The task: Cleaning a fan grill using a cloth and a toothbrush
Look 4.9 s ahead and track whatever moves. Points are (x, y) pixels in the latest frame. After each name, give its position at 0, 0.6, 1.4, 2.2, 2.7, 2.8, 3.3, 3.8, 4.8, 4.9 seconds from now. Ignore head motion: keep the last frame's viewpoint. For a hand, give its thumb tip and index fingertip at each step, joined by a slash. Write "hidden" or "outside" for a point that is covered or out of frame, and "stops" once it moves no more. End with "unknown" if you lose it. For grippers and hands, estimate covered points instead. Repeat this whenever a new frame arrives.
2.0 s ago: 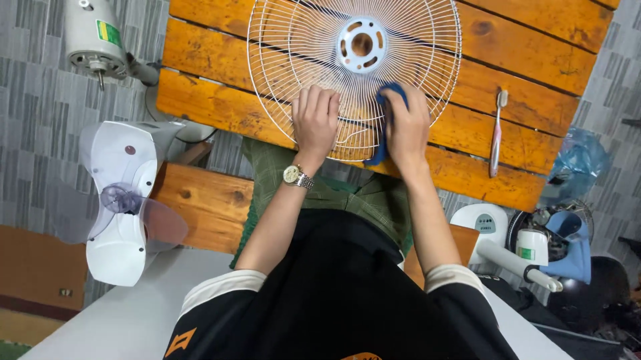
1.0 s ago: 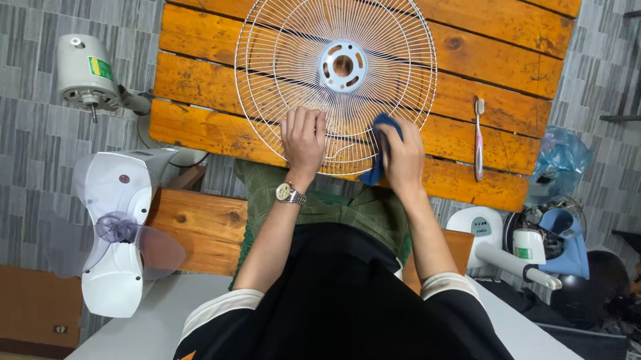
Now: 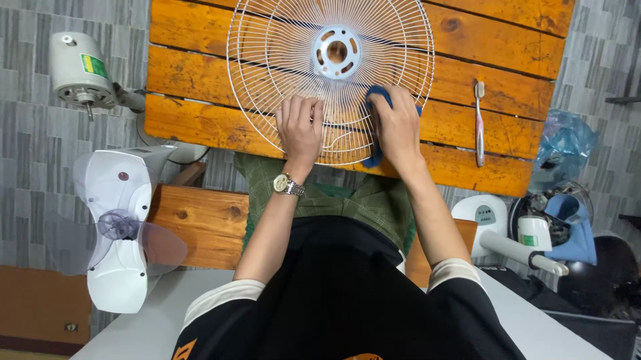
white wire fan grill: (335, 54) (335, 52) (335, 53) (336, 53) (336, 54) (337, 54) (350, 55) stops
blue cloth: (377, 120) (377, 113) (378, 121) (389, 138) (392, 96) (391, 101) (374, 133) (372, 110) (372, 104) (375, 114)
left hand: (322, 101)/(318, 106) (324, 100)/(320, 104) (322, 102)/(319, 105) (323, 102)/(319, 106) (323, 103)/(318, 101) (322, 103)/(318, 102) (311, 80)/(307, 78) (354, 96)/(350, 86) (346, 92)/(346, 89) (347, 93)/(346, 88)
right hand: (374, 102)/(370, 100) (370, 97)/(368, 93) (378, 105)/(373, 101) (393, 124)/(387, 119) (385, 72)/(385, 68) (386, 77)/(386, 72) (377, 118)/(376, 108) (374, 86)/(371, 76) (359, 72)/(356, 67) (366, 94)/(362, 86)

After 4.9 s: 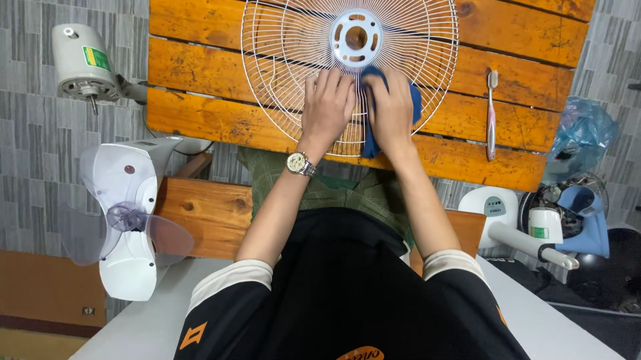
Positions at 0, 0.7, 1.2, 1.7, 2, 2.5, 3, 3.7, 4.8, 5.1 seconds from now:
blue cloth: (381, 108) (386, 112) (387, 118) (388, 140) (383, 135) (403, 79) (388, 105) (383, 113) (382, 140) (384, 125)
left hand: (351, 86)/(351, 81) (349, 83)/(353, 80) (352, 85)/(353, 83) (352, 85)/(353, 83) (352, 87)/(353, 86) (372, 109)/(360, 89) (333, 107)/(336, 90) (344, 94)/(342, 95) stops
right hand: (372, 87)/(367, 79) (368, 96)/(365, 90) (372, 99)/(367, 95) (383, 136)/(377, 130) (384, 119)/(380, 114) (409, 39)/(408, 34) (397, 75)/(395, 70) (363, 95)/(362, 86) (373, 134)/(368, 125) (366, 100)/(365, 91)

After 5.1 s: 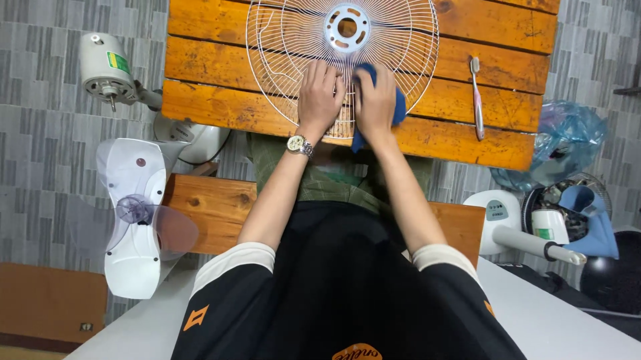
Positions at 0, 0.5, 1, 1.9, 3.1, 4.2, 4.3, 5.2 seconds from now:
white wire fan grill: (345, 30) (347, 33) (347, 33) (338, 29) (344, 25) outside stops
blue cloth: (377, 103) (380, 109) (373, 80) (379, 86) (380, 93) (394, 26) (369, 37) (373, 47)
left hand: (338, 78)/(337, 77) (339, 81)/(337, 80) (338, 80)/(338, 79) (336, 74)/(334, 75) (335, 75)/(336, 76) (318, 46)/(312, 48) (317, 41)/(314, 40) (340, 51)/(335, 51)
right hand: (360, 80)/(358, 72) (364, 100)/(362, 93) (352, 55)/(351, 48) (364, 71)/(360, 66) (365, 77)/(360, 70) (398, 13)/(389, 7) (365, 20)/(359, 6) (348, 27)/(342, 21)

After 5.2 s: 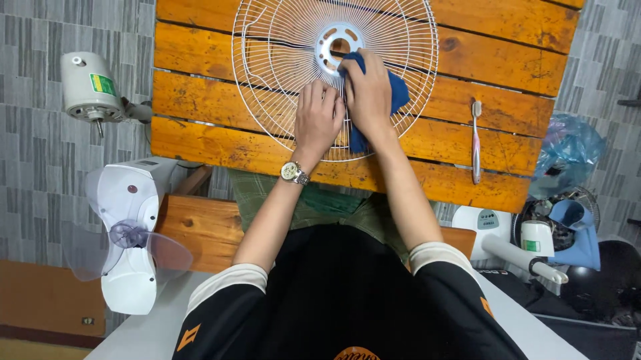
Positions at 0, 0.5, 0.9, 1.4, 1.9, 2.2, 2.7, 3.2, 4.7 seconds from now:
blue cloth: (375, 96) (385, 132) (375, 101) (393, 104) (397, 112) (401, 90) (401, 93) (400, 94) (385, 87)
right hand: (349, 74)/(343, 68) (373, 127)/(367, 122) (355, 85)/(349, 78) (398, 89)/(390, 80) (406, 102)/(397, 92) (377, 80)/(370, 72) (382, 82)/(373, 72) (383, 81)/(375, 73) (368, 77)/(363, 63)

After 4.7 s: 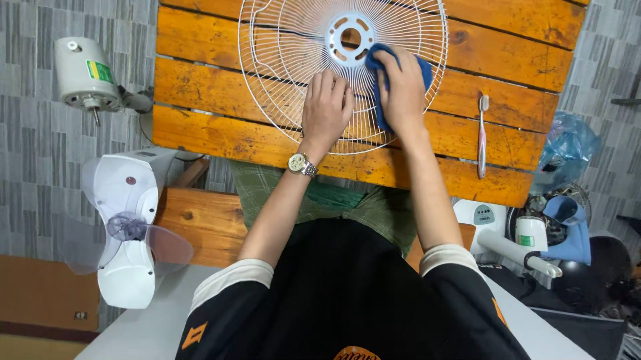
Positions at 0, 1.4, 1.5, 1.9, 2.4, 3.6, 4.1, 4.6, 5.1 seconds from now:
blue cloth: (398, 80) (408, 88) (409, 89) (415, 120) (407, 121) (396, 118) (401, 114) (409, 116) (402, 100)
right hand: (381, 69)/(376, 55) (381, 86)/(372, 75) (379, 88)/(372, 80) (393, 123)/(387, 118) (386, 132)/(378, 125) (371, 122)/(364, 119) (375, 110)/(371, 105) (396, 110)/(392, 103) (372, 98)/(366, 89)

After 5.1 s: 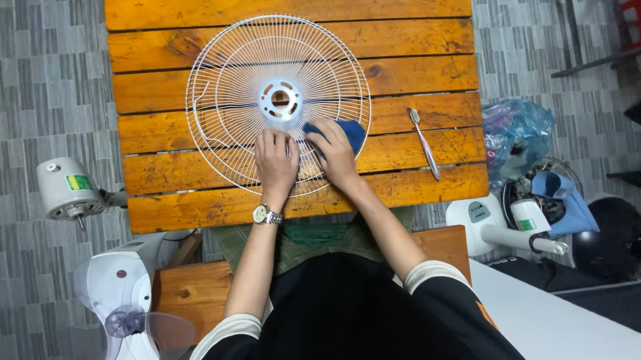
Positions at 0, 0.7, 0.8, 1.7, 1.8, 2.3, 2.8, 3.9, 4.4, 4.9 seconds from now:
blue cloth: (339, 136) (339, 135) (340, 138) (349, 159) (348, 158) (343, 149) (340, 139) (340, 150) (344, 160) (344, 158)
right hand: (313, 141)/(305, 136) (313, 132)/(303, 127) (318, 142)/(308, 138) (343, 159)/(333, 154) (341, 155)/(332, 150) (329, 154)/(318, 149) (313, 139)/(304, 135) (324, 151)/(314, 148) (334, 162)/(324, 158) (335, 163)/(323, 158)

